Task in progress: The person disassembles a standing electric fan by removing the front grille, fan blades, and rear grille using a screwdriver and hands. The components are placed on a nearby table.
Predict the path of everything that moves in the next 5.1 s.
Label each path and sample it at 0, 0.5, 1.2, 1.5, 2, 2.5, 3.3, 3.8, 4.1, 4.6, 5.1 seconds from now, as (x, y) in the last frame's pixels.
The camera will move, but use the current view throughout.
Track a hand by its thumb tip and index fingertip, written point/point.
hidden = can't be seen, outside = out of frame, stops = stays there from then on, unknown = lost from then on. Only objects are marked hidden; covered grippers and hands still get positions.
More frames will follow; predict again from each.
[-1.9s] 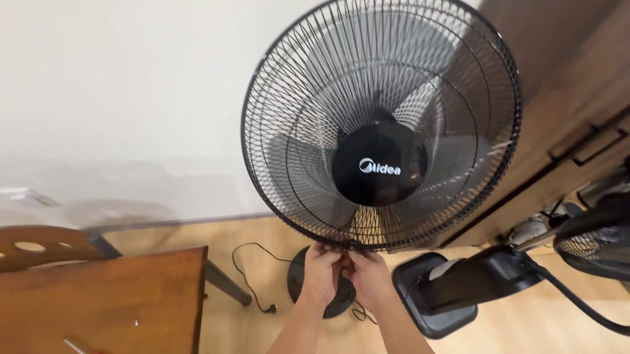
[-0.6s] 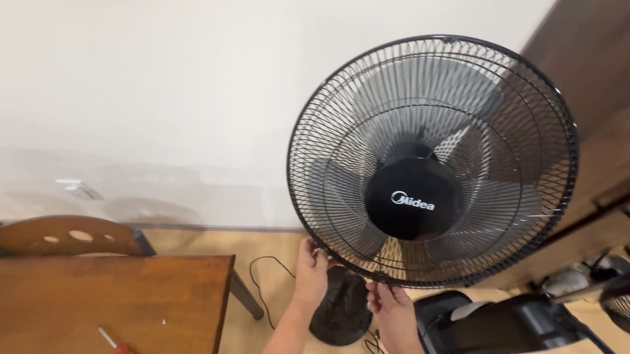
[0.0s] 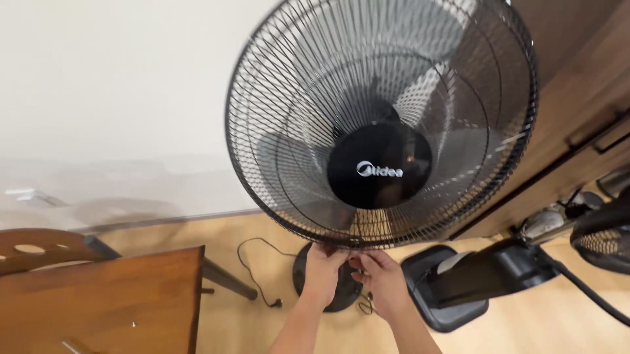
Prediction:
black wire front fan grille with Midea logo: (381, 136) (374, 133) (380, 134) (375, 130) (361, 131) (352, 144) (371, 154) (377, 148) (377, 147) (377, 144) (369, 148)
left hand: (345, 249)/(344, 237) (353, 250)/(353, 247) (350, 257)/(352, 245) (348, 256)/(343, 244) (303, 247)/(299, 241) (300, 233)/(302, 231) (261, 194)/(244, 184) (262, 185)/(243, 184) (262, 185)/(242, 187) (248, 190)/(252, 192) (344, 252)/(346, 247)
right hand: (365, 258)/(358, 254) (361, 243)/(353, 244) (360, 241)/(357, 246) (358, 242)/(358, 246) (402, 230)/(391, 230) (460, 234)/(464, 228) (487, 191)/(511, 176) (489, 178)/(495, 172) (491, 177)/(499, 174) (502, 182)/(492, 181) (368, 247)/(364, 240)

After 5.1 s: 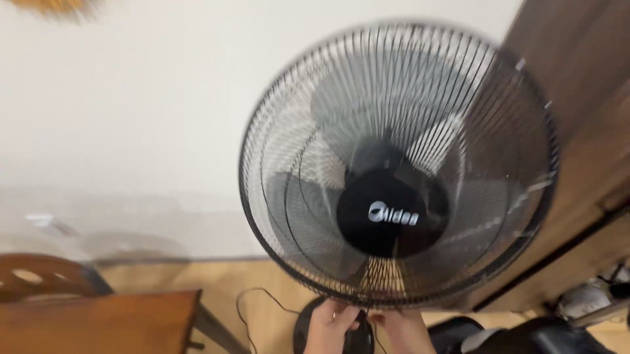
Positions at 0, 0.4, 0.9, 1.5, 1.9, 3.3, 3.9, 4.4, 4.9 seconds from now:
black wire front fan grille with Midea logo: (396, 182) (404, 156) (414, 204) (423, 181) (421, 187) (429, 177) (425, 180) stops
left hand: (355, 301)/(358, 295) (350, 274)/(358, 276) (375, 267)/(378, 278) (372, 265)/(371, 267) (373, 265)/(370, 271) (369, 266)/(370, 266) (368, 263)/(366, 273) (373, 259)/(370, 265) (375, 256)/(372, 261)
right hand: (384, 300)/(380, 290) (368, 260)/(368, 250) (384, 263)/(382, 262) (379, 251)/(380, 247) (375, 258)/(377, 250) (385, 259)/(384, 252) (374, 255)/(375, 247) (374, 247)/(375, 242) (378, 248)/(376, 244)

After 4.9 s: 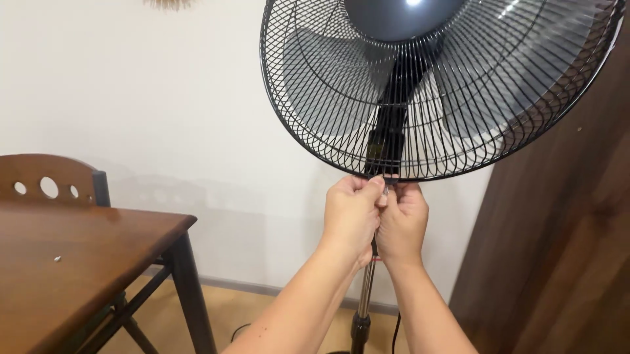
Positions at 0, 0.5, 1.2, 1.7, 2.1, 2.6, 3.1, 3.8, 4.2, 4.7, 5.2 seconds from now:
black wire front fan grille with Midea logo: (423, 54) (406, 46) (359, 62) (360, 45) (367, 33) (430, 69) (397, 115) (391, 80) (383, 97) (394, 118) (392, 118)
left hand: (379, 178)/(377, 189) (299, 157)/(307, 155) (344, 190)/(349, 185) (350, 185)/(350, 179) (351, 186)/(353, 178) (377, 240)/(379, 228) (233, 103)/(251, 112) (240, 29)/(246, 54) (239, 71)/(247, 96) (234, 117)/(245, 140) (231, 119)/(245, 142)
right hand: (386, 185)/(384, 178) (391, 209)/(388, 198) (381, 200)/(372, 198) (381, 185)/(374, 191) (375, 183)/(370, 189) (395, 164)/(387, 173) (570, 126)/(560, 147) (620, 53)/(584, 76) (622, 51)/(582, 85) (624, 112)/(595, 127) (624, 120)/(591, 126)

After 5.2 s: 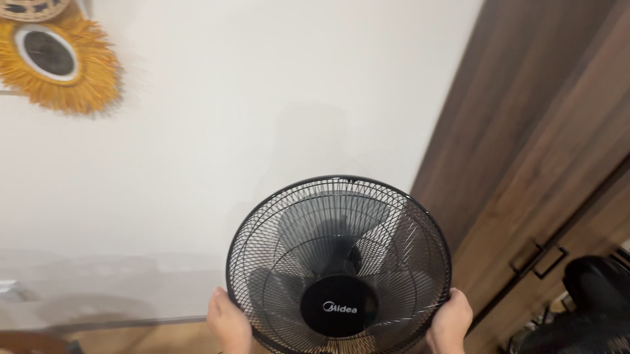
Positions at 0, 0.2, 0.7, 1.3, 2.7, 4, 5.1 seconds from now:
black wire front fan grille with Midea logo: (339, 281) (330, 283) (343, 283) (347, 270) (354, 256) (353, 251) (342, 255)
left hand: (217, 293)/(227, 294) (215, 300)/(228, 298) (233, 327)/(254, 308) (239, 325)/(257, 305) (236, 321)/(254, 301) outside outside/(285, 347)
right hand: (454, 291)/(441, 290) (453, 295)/(436, 296) (413, 340)/(400, 322) (401, 350)/(386, 325) (356, 345)/(345, 331) (327, 174)/(339, 170) (335, 152)/(341, 151)

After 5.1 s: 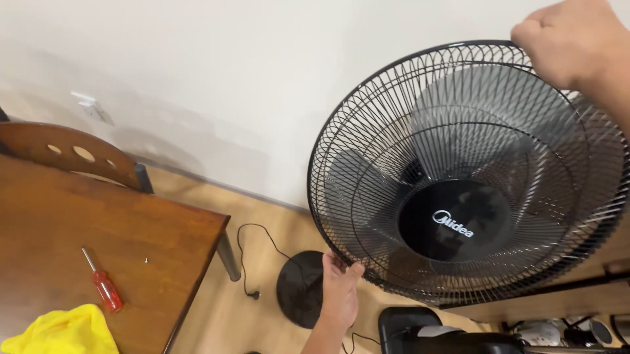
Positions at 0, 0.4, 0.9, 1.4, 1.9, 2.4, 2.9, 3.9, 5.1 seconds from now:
black wire front fan grille with Midea logo: (463, 189) (448, 210) (458, 215) (475, 222) (473, 220) (479, 223) (480, 226) (460, 214) (457, 204)
left hand: (359, 267)/(344, 250) (344, 267)/(336, 250) (313, 174)/(303, 158) (406, 95)/(369, 112) (409, 97)/(368, 105) (402, 134)/(366, 102) (407, 141)/(367, 105) (398, 123)/(364, 100) (401, 122)/(369, 104)
right hand: (531, 46)/(535, 51) (620, 91)/(611, 100) outside (613, 218)/(627, 194) (615, 219)/outside (626, 196)/outside (616, 199)/outside (580, 285)/(600, 276) (455, 308)/(460, 294)

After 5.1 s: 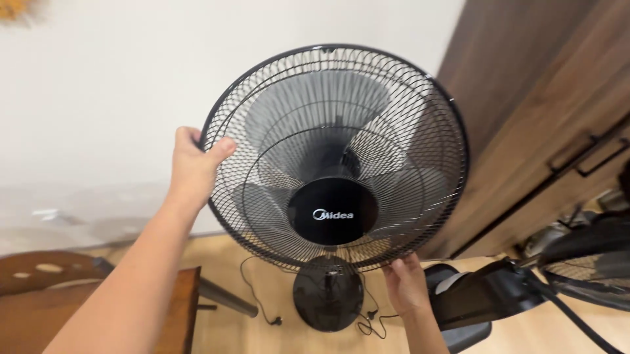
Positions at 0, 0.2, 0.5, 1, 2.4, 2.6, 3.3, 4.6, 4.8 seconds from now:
black wire front fan grille with Midea logo: (333, 176) (336, 175) (338, 160) (343, 164) (340, 167) (339, 167) (340, 157) outside outside
left hand: (231, 142)/(204, 140) (229, 138)/(205, 139) (232, 136)/(205, 140) (234, 137)/(206, 142) (231, 140)/(202, 149) (232, 141)/(203, 150) (223, 139)/(202, 155) outside outside
right hand: (391, 257)/(393, 243) (393, 257)/(394, 242) (385, 252)/(389, 256) (368, 261)/(366, 250) (376, 259)/(376, 249) (376, 260)/(375, 251) (404, 251)/(387, 243) (253, 274)/(229, 302) (254, 262)/(236, 274)

